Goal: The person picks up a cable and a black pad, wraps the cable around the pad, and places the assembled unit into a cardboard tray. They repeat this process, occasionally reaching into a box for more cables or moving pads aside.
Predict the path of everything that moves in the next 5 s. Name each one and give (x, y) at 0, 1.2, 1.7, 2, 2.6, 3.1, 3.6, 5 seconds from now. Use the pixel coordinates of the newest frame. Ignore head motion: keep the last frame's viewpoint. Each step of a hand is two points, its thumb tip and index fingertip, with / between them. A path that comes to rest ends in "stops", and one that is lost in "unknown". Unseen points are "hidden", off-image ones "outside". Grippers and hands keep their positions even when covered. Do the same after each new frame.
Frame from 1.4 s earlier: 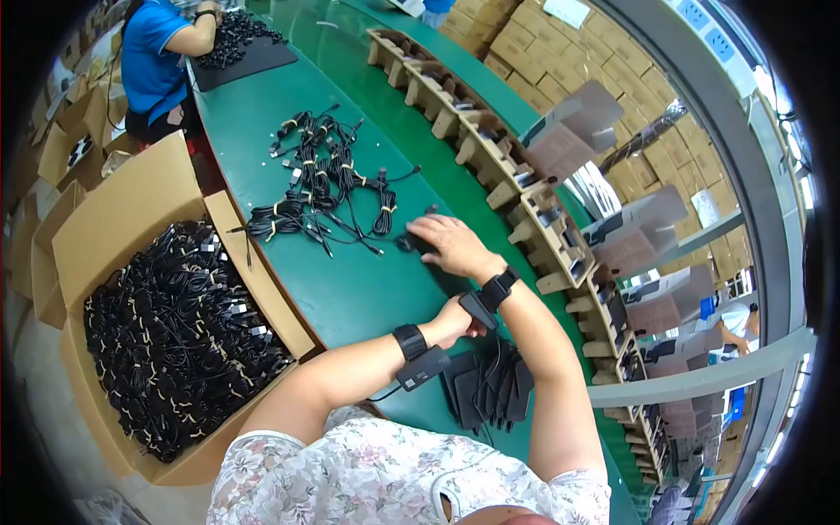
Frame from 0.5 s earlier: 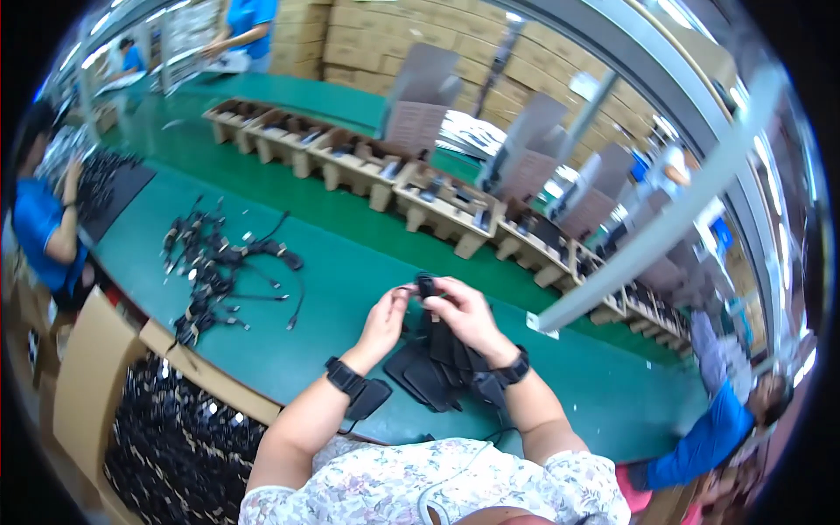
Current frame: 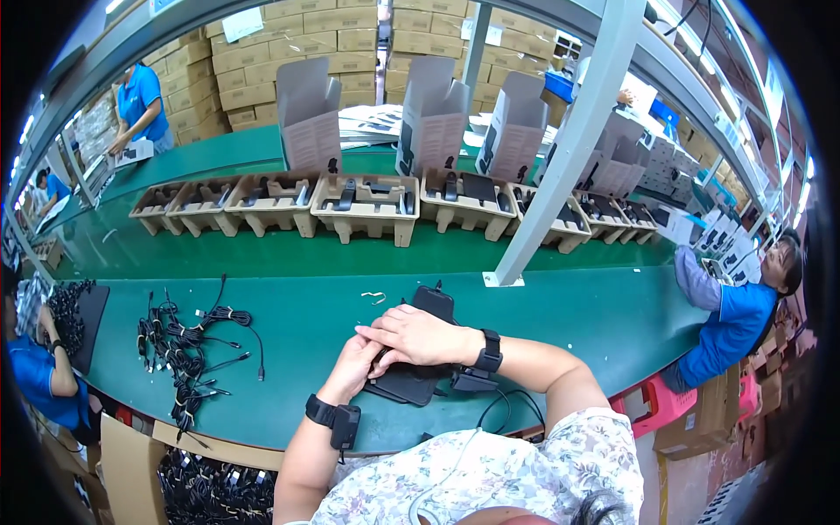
coiled black cable: (381, 356) (442, 176) (441, 176) (441, 176) (441, 176) hidden hidden hidden
black rectangular pad: (433, 303) (433, 303) (433, 303) (433, 303) (433, 303) (433, 303) (433, 303) (429, 175)
left hand: (380, 331)/(388, 341) (360, 330)/(360, 329) (353, 339)/(356, 337) (343, 339)/(346, 337) (333, 340)/(335, 337) (328, 340)/(330, 337) (319, 331)/(321, 327) (324, 334)/(327, 331)
right hand: (382, 359)/(362, 330) (445, 168)/(454, 172) (429, 180)/(432, 183) (424, 178)/(429, 179) (430, 183)/(434, 189) (436, 202)/(436, 190) (407, 254)/(406, 226) (432, 175)/(440, 177)

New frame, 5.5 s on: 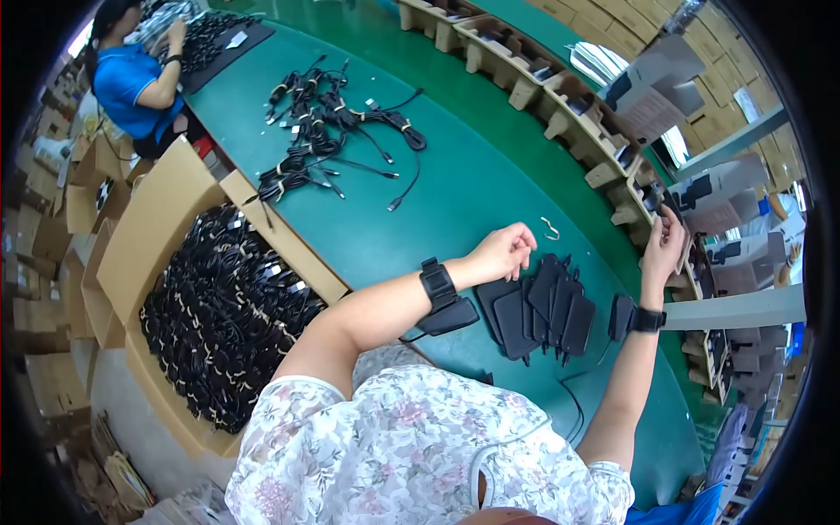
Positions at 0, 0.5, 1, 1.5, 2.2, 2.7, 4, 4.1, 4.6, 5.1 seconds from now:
coiled black cable: (403, 127) (397, 138) (391, 149) (539, 220) (555, 228) (538, 253) (692, 201) (695, 207) (672, 206) hidden
black rectangular pad: (669, 205) (675, 227) (675, 227) (675, 227) (675, 227) (675, 227) hidden hidden hidden hidden
left hand: (525, 252)/(532, 248) (426, 141)/(440, 128) (385, 141)/(394, 134) (502, 210)/(513, 194) (539, 236)/(544, 218) (524, 249)/(538, 236) (511, 235)/(523, 199) (508, 234)/(521, 200) (504, 228)/(516, 195) (502, 228)/(514, 203)
right hand: (656, 219)/(664, 207) (567, 461)/(556, 445) outside (560, 254)/(591, 213) (552, 266)/(542, 267) (559, 249)/(573, 228) (693, 201)/(701, 184) (692, 209)/(701, 196) (667, 201)/(676, 207) (671, 205)/(676, 210)

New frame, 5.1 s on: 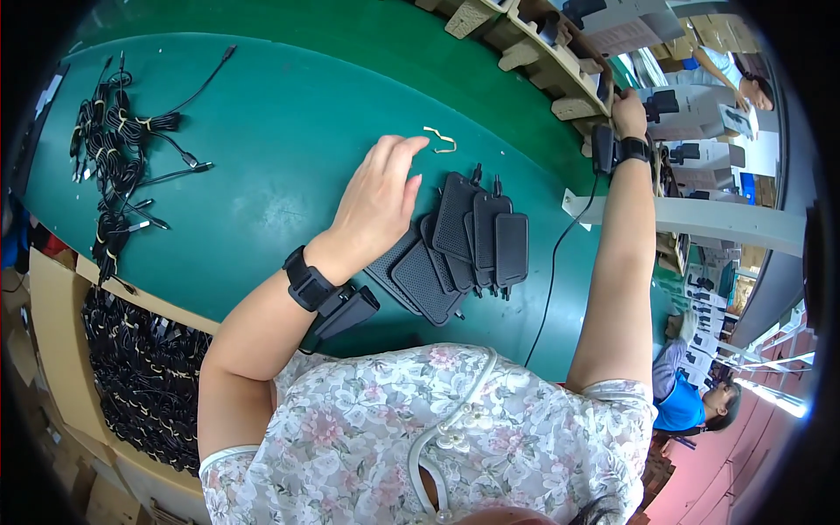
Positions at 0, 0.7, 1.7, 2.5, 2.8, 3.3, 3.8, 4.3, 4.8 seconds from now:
black rectangular pad: (511, 247) (511, 247) (644, 108) (634, 94) stops
left hand: (414, 182)/(423, 145) (414, 169)/(424, 147) (404, 170)/(419, 155) (398, 177)/(414, 161) (403, 179)/(416, 165) (400, 180)/(416, 165) (416, 183)/(429, 167) (411, 182)/(422, 169) (414, 173)/(428, 163)
right hand: (615, 91)/(620, 95) (580, 151)/(595, 135) (659, 107)/(663, 103) (631, 110)/(636, 116) (633, 131)/(637, 138) (634, 120)/(637, 128) (639, 131)/(643, 136) (628, 113)/(633, 117) (516, 246)/(500, 190)

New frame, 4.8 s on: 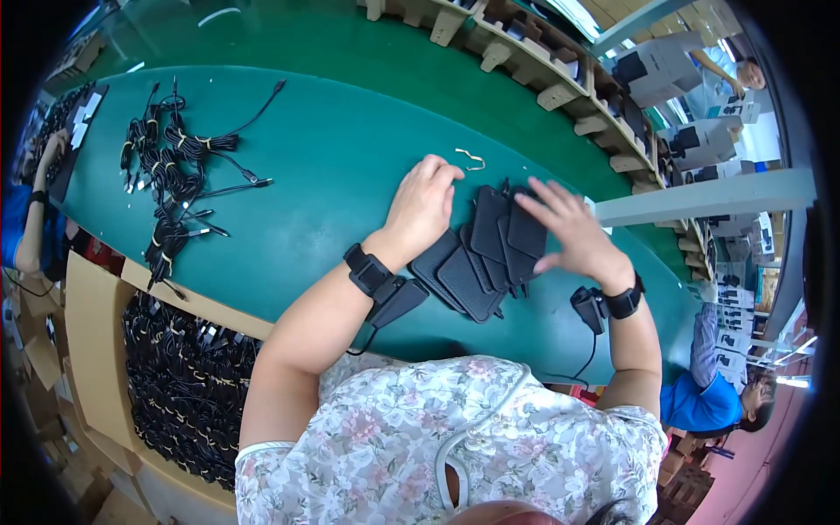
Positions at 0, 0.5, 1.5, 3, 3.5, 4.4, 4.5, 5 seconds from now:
coiled black cable: (165, 177) (165, 177) (180, 165) (662, 225) (643, 116) hidden hidden hidden
black rectangular pad: (528, 226) (538, 215) (561, 54) (615, 85) stops
left hand: (446, 186)/(457, 177) (383, 130)/(389, 110) (191, 169)/(189, 152) (417, 159)/(415, 149) (389, 151)/(393, 149) (374, 157)/(377, 159) (379, 155)/(382, 157) (402, 151)/(407, 149)
right hand: (542, 247)/(522, 195) (552, 247)/(540, 210) (562, 62)/(568, 55) (657, 235)/(662, 223) (641, 105)/(640, 113) (604, 97)/(607, 96) (610, 99)/(612, 96) (669, 226)/(666, 215)

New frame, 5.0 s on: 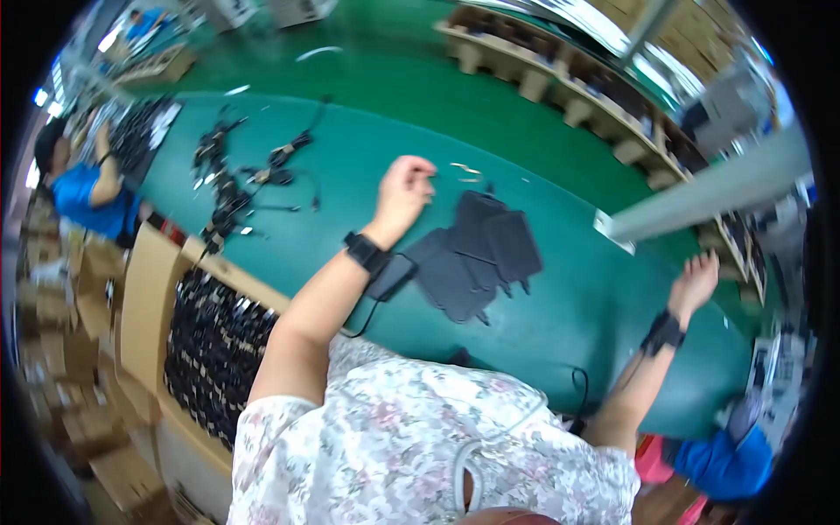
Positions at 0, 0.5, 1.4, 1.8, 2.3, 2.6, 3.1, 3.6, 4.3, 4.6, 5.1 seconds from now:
coiled black cable: (287, 150) (297, 148) (549, 160) (479, 204) (563, 137) (593, 113) (624, 89) hidden hidden hidden hidden
black rectangular pad: (513, 244) (513, 244) (513, 244) (513, 244) (513, 244) (513, 244) (513, 244) (513, 244) (508, 253) (576, 135) (616, 76)
left hand: (423, 171)/(427, 169) (301, 155)/(293, 146) (518, 251)/(524, 231) (484, 196)/(496, 201) (422, 156)/(419, 149) (419, 161)/(417, 154) (418, 163)/(418, 153) (421, 160)/(425, 156) (442, 172)/(446, 167) (441, 173)/(446, 168) (441, 178)/(447, 174)
right hand: (712, 259)/(710, 247) (583, 252)/(589, 233) (564, 166)/(549, 152) (505, 218)/(502, 190) (629, 81)/(637, 87) (609, 85)/(623, 91) (620, 88)/(630, 91) (629, 97)/(633, 97) (517, 250)/(537, 223) (594, 126)/(604, 124) (628, 71)/(640, 74)

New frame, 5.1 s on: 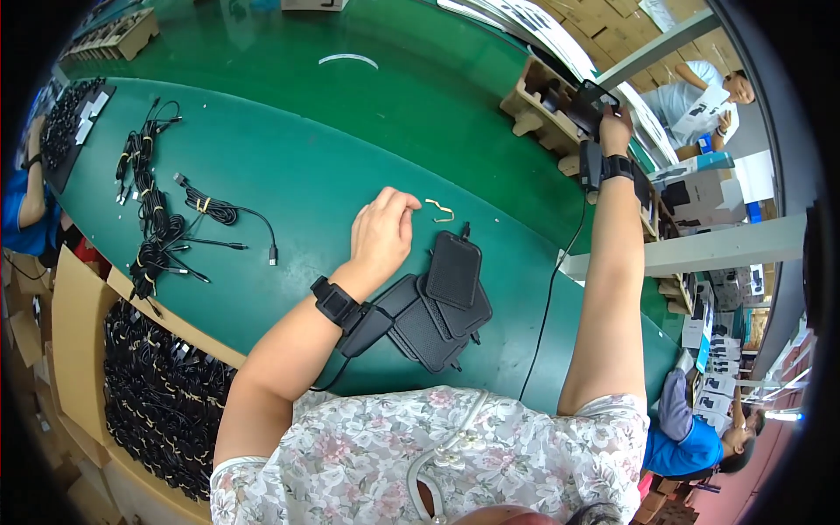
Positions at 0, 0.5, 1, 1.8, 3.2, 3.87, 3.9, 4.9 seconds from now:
coiled black cable: (211, 206) (211, 206) (211, 206) (396, 222) (634, 122) hidden hidden hidden
left hand: (407, 213)/(413, 208) (414, 204)/(420, 198) (285, 162)/(284, 147) (402, 237)/(388, 207) (411, 231)/(410, 216) (403, 241)/(408, 225) (402, 241)/(407, 225) (416, 258)/(430, 236)
right hand: (602, 104)/(611, 108) (547, 173)/(548, 152) (526, 202)/(524, 190) (413, 226)/(417, 195) (622, 118)/(626, 117) (576, 102)/(581, 111) (574, 103)/(579, 111) (557, 390)/(567, 384)

